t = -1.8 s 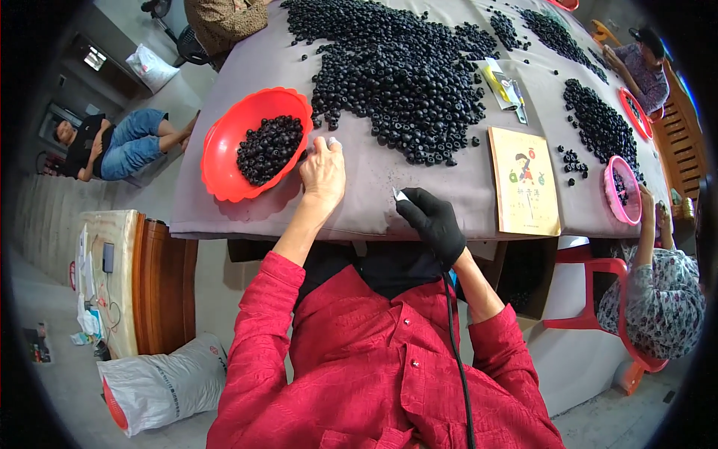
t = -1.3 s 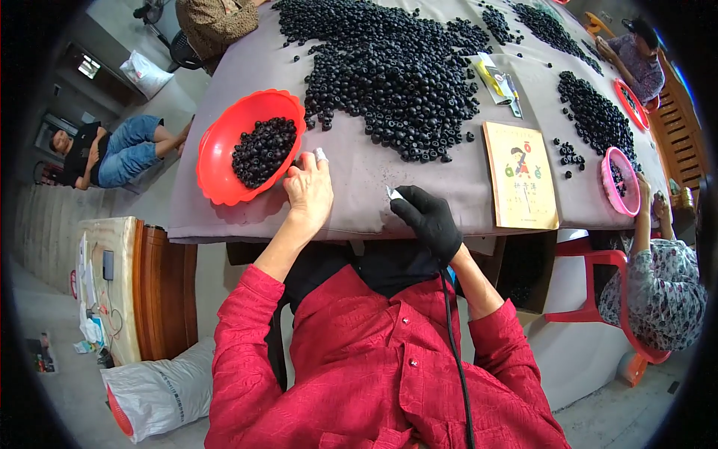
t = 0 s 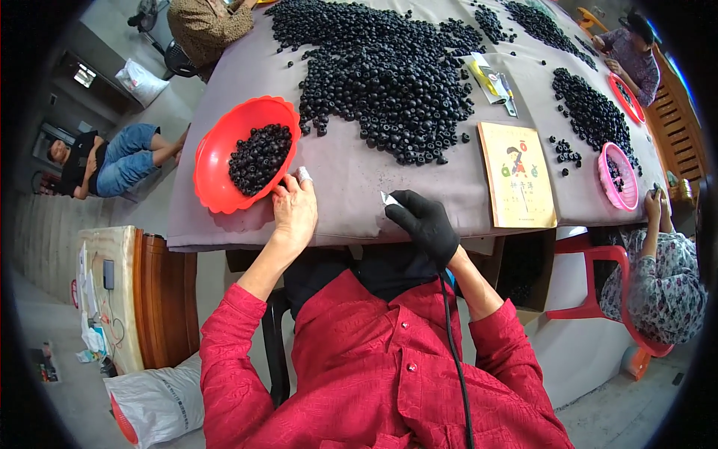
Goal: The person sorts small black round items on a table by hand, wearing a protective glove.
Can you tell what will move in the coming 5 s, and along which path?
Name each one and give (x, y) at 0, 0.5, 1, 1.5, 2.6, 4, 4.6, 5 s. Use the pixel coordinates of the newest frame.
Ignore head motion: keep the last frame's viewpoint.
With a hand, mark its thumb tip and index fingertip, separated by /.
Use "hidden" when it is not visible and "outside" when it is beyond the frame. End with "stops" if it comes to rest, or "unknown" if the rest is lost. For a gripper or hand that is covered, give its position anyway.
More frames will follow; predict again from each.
small metal blade: (388, 199) (392, 197) (400, 189) (400, 189) (389, 198) stops
small black round cap: hidden (353, 177) (389, 189) (380, 187) stops
left hand: (302, 192)/(298, 170) (354, 181)/(355, 168) (382, 185)/(386, 178) (377, 189)/(381, 186) stops
right hand: (392, 211)/(392, 198) (394, 208)/(394, 198) (403, 196)/(396, 192) (403, 197)/(397, 191) (393, 208)/(389, 193) stops

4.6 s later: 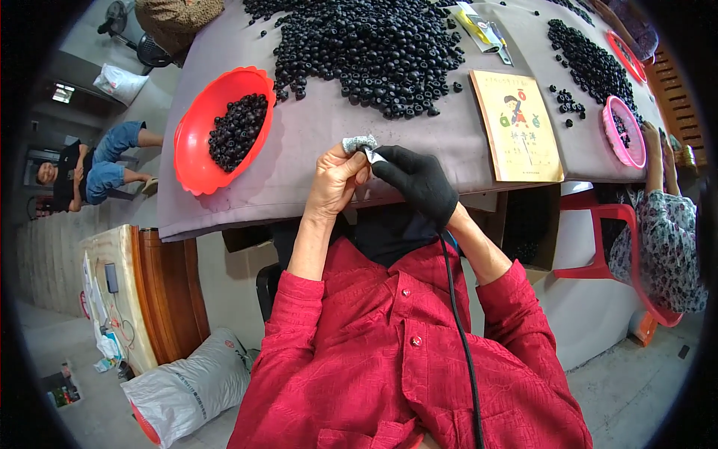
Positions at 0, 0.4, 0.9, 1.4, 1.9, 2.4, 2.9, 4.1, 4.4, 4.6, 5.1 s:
small metal blade: (374, 157) (375, 153) (382, 151) (389, 144) (387, 150) (382, 154) (380, 157) (386, 150) (399, 139) (394, 139) (390, 139)
small black round cap: hidden hidden hidden hidden hidden hidden hidden (336, 144) (377, 147) stops
left hand: (363, 150)/(371, 146) (360, 152)/(367, 147) (231, 119)/(226, 123) (357, 82)/(354, 70) (372, 85)/(368, 80) (322, 64)/(313, 54) (345, 82)/(335, 74) (329, 135)/(333, 133) (364, 139)/(373, 136) (371, 144)/(379, 146) (370, 151)/(375, 145)
right hand: (380, 166)/(375, 154) (382, 162)/(377, 152) (388, 161)/(384, 151) (390, 157)/(390, 145) (387, 163)/(387, 149) (385, 168)/(385, 152) (383, 171)/(384, 153) (387, 164)/(389, 147) (389, 152)/(396, 132) stops

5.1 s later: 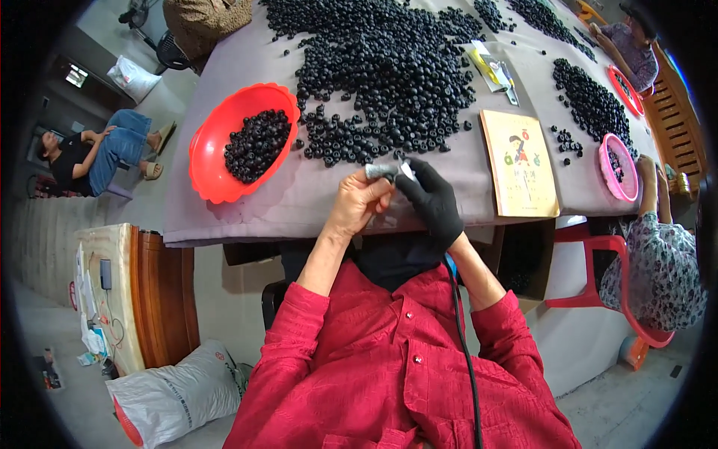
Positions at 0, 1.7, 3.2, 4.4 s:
small metal blade: (406, 171) (391, 185) stops
right hand: (403, 179)/(407, 162) (397, 196)/(392, 180) stops

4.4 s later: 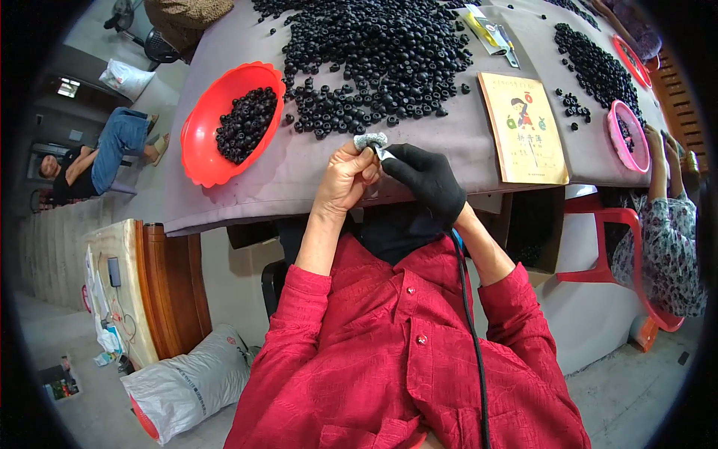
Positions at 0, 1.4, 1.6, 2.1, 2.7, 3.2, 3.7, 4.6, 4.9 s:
small black round cap: hidden (360, 128) (360, 123) (372, 139) stops
left hand: (368, 148)/(377, 143) (366, 136)/(354, 132) (363, 132)/(355, 125) (369, 140)/(374, 136) (373, 147)/(377, 140) stops

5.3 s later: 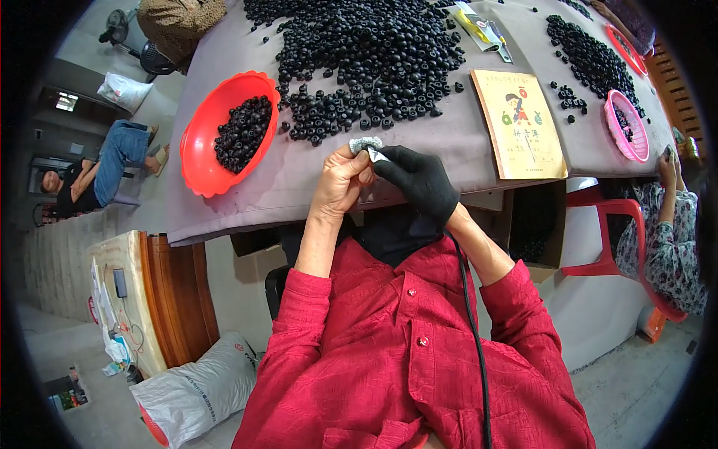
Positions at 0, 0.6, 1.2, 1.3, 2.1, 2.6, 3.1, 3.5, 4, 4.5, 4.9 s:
small black round cap: hidden hidden hidden hidden hidden hidden (311, 140) (313, 140) (328, 141) (371, 146) (367, 146)
left hand: (364, 152)/(373, 146) (362, 150)/(371, 143) (363, 151)/(372, 145) (364, 152)/(374, 147) (361, 153)/(370, 146) (255, 130)/(249, 121) (324, 142)/(309, 145) (316, 143)/(307, 138) (335, 141)/(334, 144) (370, 145)/(379, 144) (363, 144)/(374, 143)

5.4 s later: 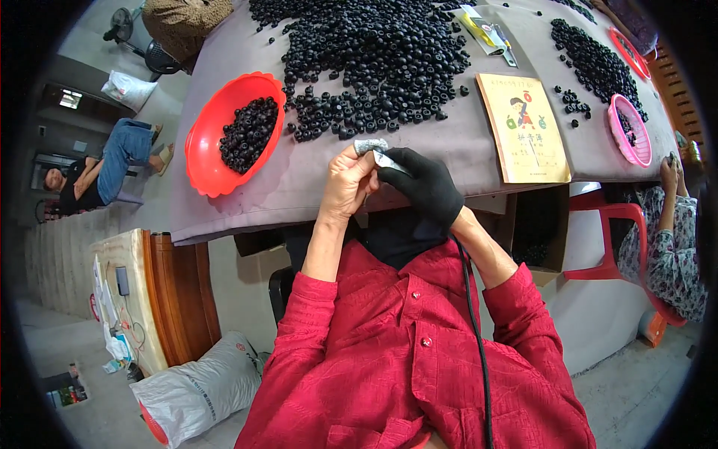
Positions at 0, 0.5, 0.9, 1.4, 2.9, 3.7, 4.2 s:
small metal blade: (386, 162) (384, 161) (383, 160) (382, 160) (381, 161) (380, 162) (396, 146)
right hand: (386, 173)/(386, 158) (387, 174)/(384, 156) (388, 173)/(384, 156) (389, 171)/(385, 156) (389, 172)/(385, 159) (389, 172)/(385, 161) (399, 158)/(394, 149)

